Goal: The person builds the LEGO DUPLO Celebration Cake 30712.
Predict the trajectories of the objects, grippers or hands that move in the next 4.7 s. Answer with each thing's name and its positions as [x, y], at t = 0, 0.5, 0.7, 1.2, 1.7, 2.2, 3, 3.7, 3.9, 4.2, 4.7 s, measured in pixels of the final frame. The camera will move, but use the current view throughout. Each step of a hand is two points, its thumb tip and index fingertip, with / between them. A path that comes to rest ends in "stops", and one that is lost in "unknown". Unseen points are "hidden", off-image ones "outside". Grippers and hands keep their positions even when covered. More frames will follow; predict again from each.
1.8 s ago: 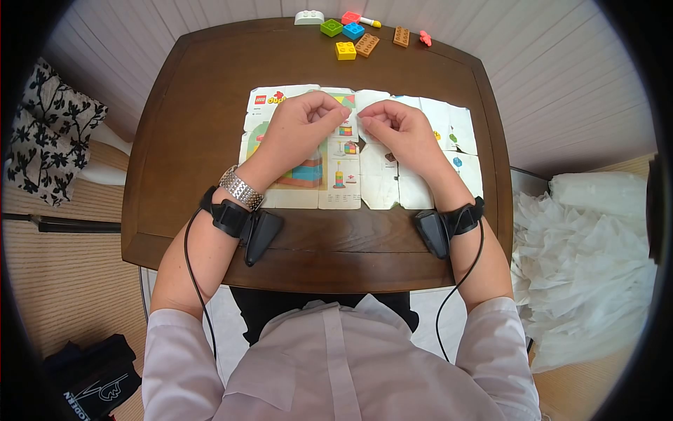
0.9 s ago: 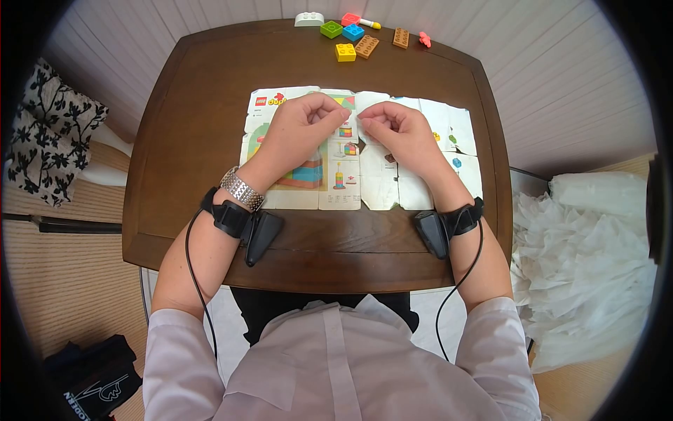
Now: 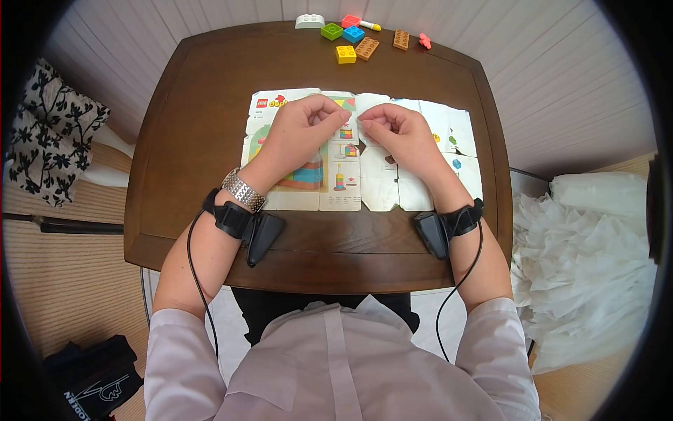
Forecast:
brown 2x4 DUPLO plate: [367, 48] [367, 48] [367, 48] [367, 48] [367, 48] [367, 48] [367, 48] [367, 48] [367, 48] [365, 51] [385, 81]
right hand: [365, 122]/[361, 121] [365, 122]/[361, 121] [365, 122]/[362, 121] [365, 122]/[361, 121] [367, 121]/[364, 120] [370, 118]/[365, 119] [353, 104]/[350, 104] [353, 103]/[350, 104] [361, 85]/[359, 79] [371, 63]/[362, 36] [383, 85]/[389, 70]

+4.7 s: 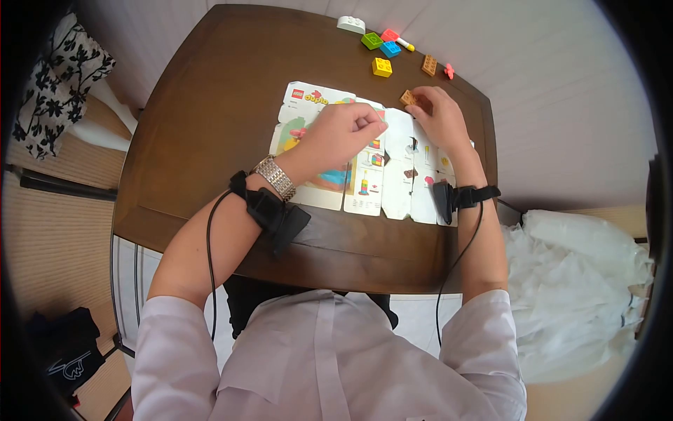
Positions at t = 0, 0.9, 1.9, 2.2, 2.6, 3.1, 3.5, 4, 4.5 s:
brown 2x4 DUPLO plate: [410, 100] [368, 237] [368, 237] [369, 237] [362, 244] stops
left hand: [383, 125]/[375, 129] [383, 123]/[374, 127] [398, 127]/[393, 129] [385, 236]/[370, 211] [359, 253]/[359, 225] [352, 244]/[358, 223] [353, 248]/[357, 224] [357, 250]/[358, 224] [358, 251]/[355, 225]
right hand: [409, 104]/[416, 91] [385, 154]/[393, 151] [385, 153]/[387, 152] [384, 152]/[387, 151] [383, 152]/[385, 151] [388, 142]/[390, 142] [410, 87]/[411, 89] [411, 91]/[409, 92] [409, 93]/[409, 94]

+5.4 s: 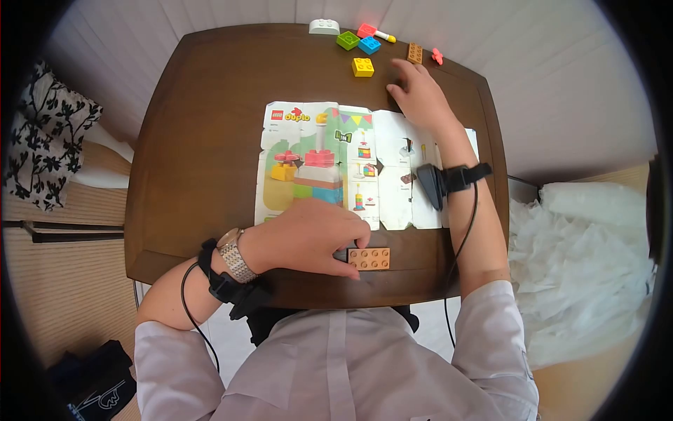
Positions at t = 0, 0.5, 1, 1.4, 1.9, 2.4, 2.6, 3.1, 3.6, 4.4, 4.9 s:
brown 2x4 DUPLO plate: [369, 259] [370, 258] [371, 257] [370, 257] [368, 257] [369, 254] [371, 250] [359, 247] [359, 247] [367, 248] [365, 251]
blue 2x2 DUPLO brick: [369, 45] [385, 58] [397, 83] [390, 151] [393, 148] [396, 143] [388, 176] [375, 262] [377, 254] stops
right hand: [391, 86]/[394, 65] [383, 75]/[385, 48] [392, 87]/[394, 73] [393, 163]/[391, 128] [398, 151]/[398, 126] [398, 155]/[401, 131] [398, 194]/[395, 167] [384, 268]/[370, 253] [386, 264]/[375, 247] outside outside

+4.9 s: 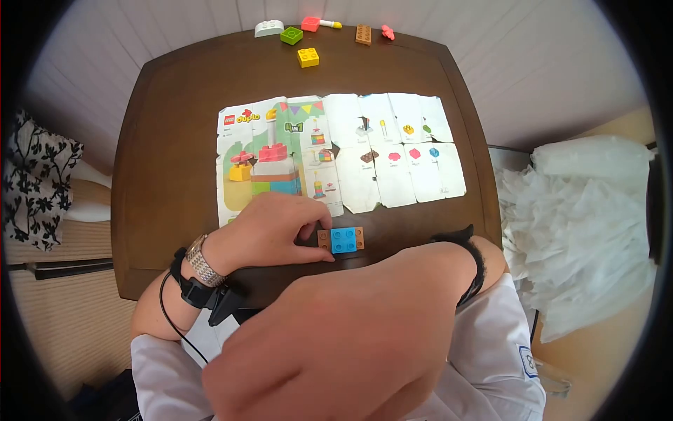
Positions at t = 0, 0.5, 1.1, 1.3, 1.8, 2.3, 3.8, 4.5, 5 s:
brown 2x4 DUPLO plate: [340, 240] [340, 242] [338, 246] [338, 245] [330, 246] [326, 246] [338, 243] [336, 239] [322, 238]
coral pink 2x2 DUPLO brick: [310, 23] [310, 23] [310, 23] [310, 23] [310, 23] [308, 24] [376, 152] [349, 212] [344, 238]
right hand: outside [271, 386]/[274, 376] [289, 379]/[286, 372] [278, 351]/[269, 343] [266, 96]/[253, 75] [325, 35]/[303, 20] [359, 179]/[349, 139] [351, 233]/[342, 208] [344, 250]/[352, 234]

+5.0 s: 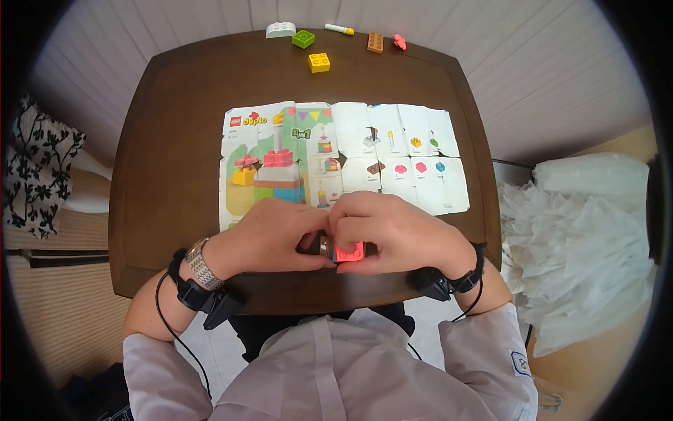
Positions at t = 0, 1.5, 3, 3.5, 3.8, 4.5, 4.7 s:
right hand: [348, 262]/[357, 246] [347, 258]/[345, 230] [308, 161]/[314, 152] [307, 146]/[316, 145] stops

